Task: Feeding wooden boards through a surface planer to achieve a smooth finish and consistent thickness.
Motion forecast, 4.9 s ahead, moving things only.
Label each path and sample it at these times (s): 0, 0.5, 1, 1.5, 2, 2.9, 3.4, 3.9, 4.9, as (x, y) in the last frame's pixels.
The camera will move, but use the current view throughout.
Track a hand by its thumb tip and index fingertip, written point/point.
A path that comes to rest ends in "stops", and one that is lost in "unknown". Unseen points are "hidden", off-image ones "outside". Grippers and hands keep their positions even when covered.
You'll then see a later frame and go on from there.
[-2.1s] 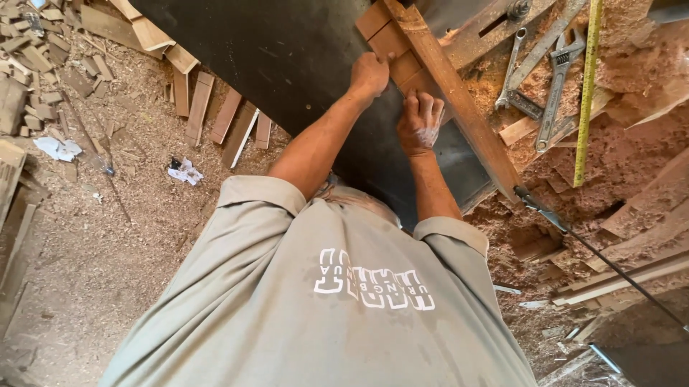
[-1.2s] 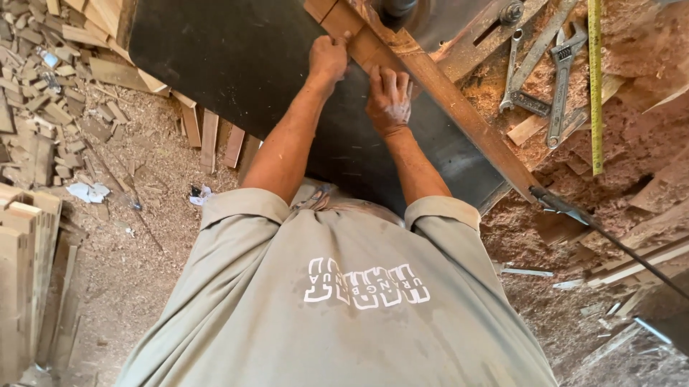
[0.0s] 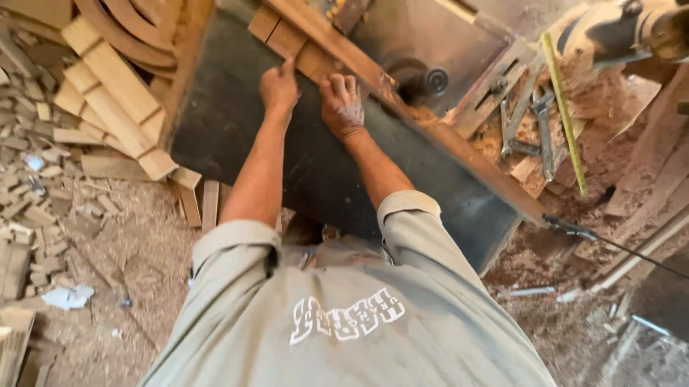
reddish grooved wooden board: (301, 52) (247, 49) (274, 154) (318, 242) (279, 172) (259, 124) stops
brown grooved wooden board: (254, 229) (254, 229) (254, 229) (254, 229) (254, 229) hidden hidden (224, 232) (318, 197)
left hand: (287, 62)/(293, 83) (200, 273)/(208, 278) (303, 265)/(303, 261) (304, 269)/(310, 267) (262, 211)/(263, 208) (275, 225)/(277, 229) (270, 202)/(275, 208) (240, 226)/(244, 220) (335, 231)/(317, 223)
right hand: (325, 87)/(322, 82) (263, 102)/(253, 80) (306, 231)/(290, 213) (311, 276)/(298, 265) (234, 199)/(226, 185) (216, 200)/(214, 184) (231, 188)/(228, 172) (233, 183)/(230, 164) (369, 225)/(368, 192)

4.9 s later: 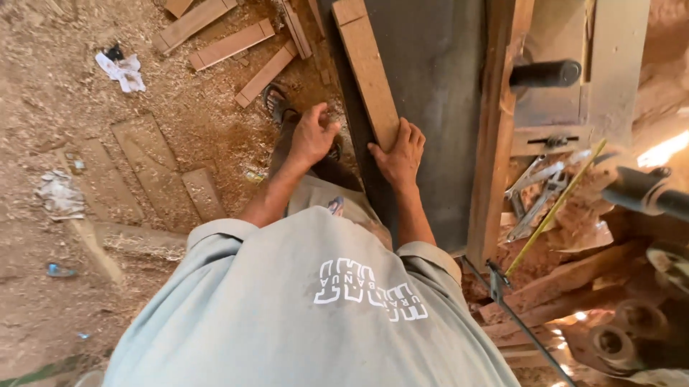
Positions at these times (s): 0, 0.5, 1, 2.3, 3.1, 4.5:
brown grooved wooden board: (367, 75) (392, 123) (427, 187) (490, 174) (497, 142) (505, 72)
left hand: (340, 124)/(328, 105) (402, 131)/(383, 100) (413, 159)/(415, 125) (481, 158)/(464, 165) (484, 129)/(469, 134) (496, 49)/(481, 56)
right hand: (370, 149)/(401, 119) (398, 194)/(422, 174) (420, 232)/(448, 222) (476, 214)/(486, 210) (481, 187)/(491, 181) (488, 124)/(500, 109)

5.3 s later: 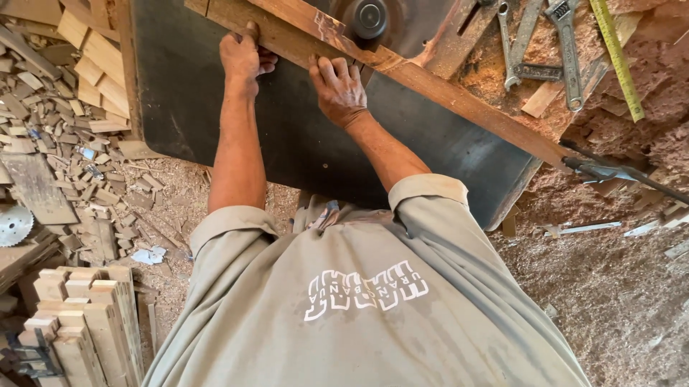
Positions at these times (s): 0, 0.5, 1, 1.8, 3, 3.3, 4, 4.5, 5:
brown grooved wooden board: (280, 32) (233, 15) (211, 66) (393, 228) (464, 134) (430, 113) (402, 98) (371, 81) (340, 65)
left hand: (251, 22)/(256, 40) outside/(192, 9) unknown
right hand: (321, 71)/(313, 55) (258, 39)/(247, 24) (219, 114)/(207, 107) (436, 257)/(459, 233) (492, 169)/(491, 160) (471, 156)/(464, 146) (443, 140)/(434, 129) (410, 119)/(404, 108) (375, 96)/(365, 84)

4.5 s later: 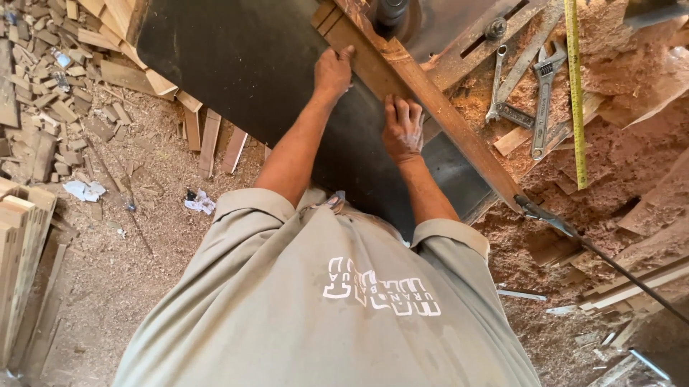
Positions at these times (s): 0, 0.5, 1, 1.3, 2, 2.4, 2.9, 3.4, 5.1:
brown grooved wooden board: (368, 65) (346, 42) (325, 13) outside outside (203, 54) (251, 208) (259, 186) (190, 97)
left hand: (351, 45)/(344, 62) (320, 11)/(318, 28) outside outside (159, 107)/(164, 117) (230, 193)/(234, 194) (236, 202)/(251, 203) (246, 181)/(259, 186) unknown
right hand: (392, 108)/(389, 96) (368, 78)/(363, 62) (337, 43)/(332, 25) (316, 15)/outside outside (237, 115)/(216, 90) (257, 231)/(245, 209) (182, 108)/(174, 88) (177, 98)/(177, 78)

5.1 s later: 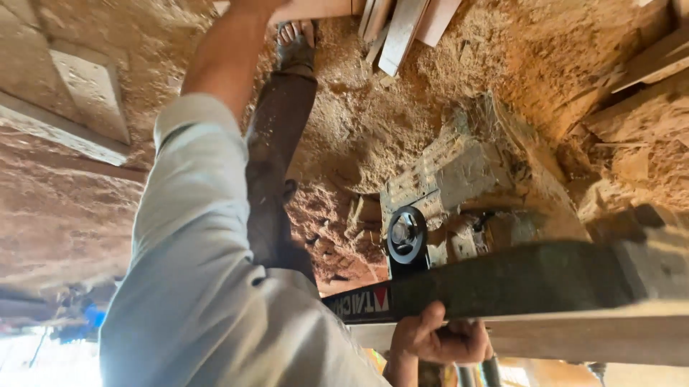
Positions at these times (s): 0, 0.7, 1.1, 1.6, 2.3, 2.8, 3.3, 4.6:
reddish grooved wooden board: hidden outside outside (334, 376) (377, 376) (395, 382) (409, 386) (456, 384)
right hand: (441, 317)/(477, 329) outside (314, 382)/outside (297, 381)/(322, 382) (346, 365)/(354, 369) (367, 374)/(373, 377) (382, 384)/(388, 383) (425, 383)/(432, 385)

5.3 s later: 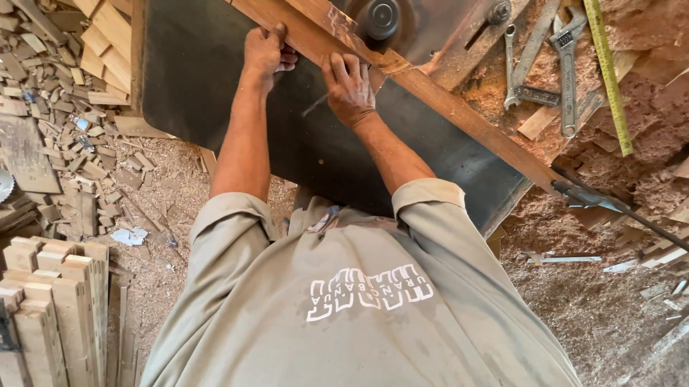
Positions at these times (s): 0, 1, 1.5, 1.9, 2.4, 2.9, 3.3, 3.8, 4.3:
reddish grooved wooden board: (305, 38) (208, 46) (229, 139) (394, 205) (449, 182) (448, 142) (448, 141) (437, 126) (418, 127)
left hand: (282, 20)/(286, 40) outside (235, 162)/(209, 117) (417, 216)/(435, 215) (451, 191)/(436, 212) (438, 137)/(440, 151) (420, 132)/(424, 142) (408, 113)/(411, 126) (396, 103)/(387, 129)
right hand: (337, 69)/(328, 56) (204, 70)/(179, 50) (297, 211)/(299, 198) (432, 254)/(453, 227) (466, 228)/(487, 214) (479, 185)/(483, 172) (462, 171)/(463, 162) (451, 160)/(452, 149) (433, 152)/(426, 145)

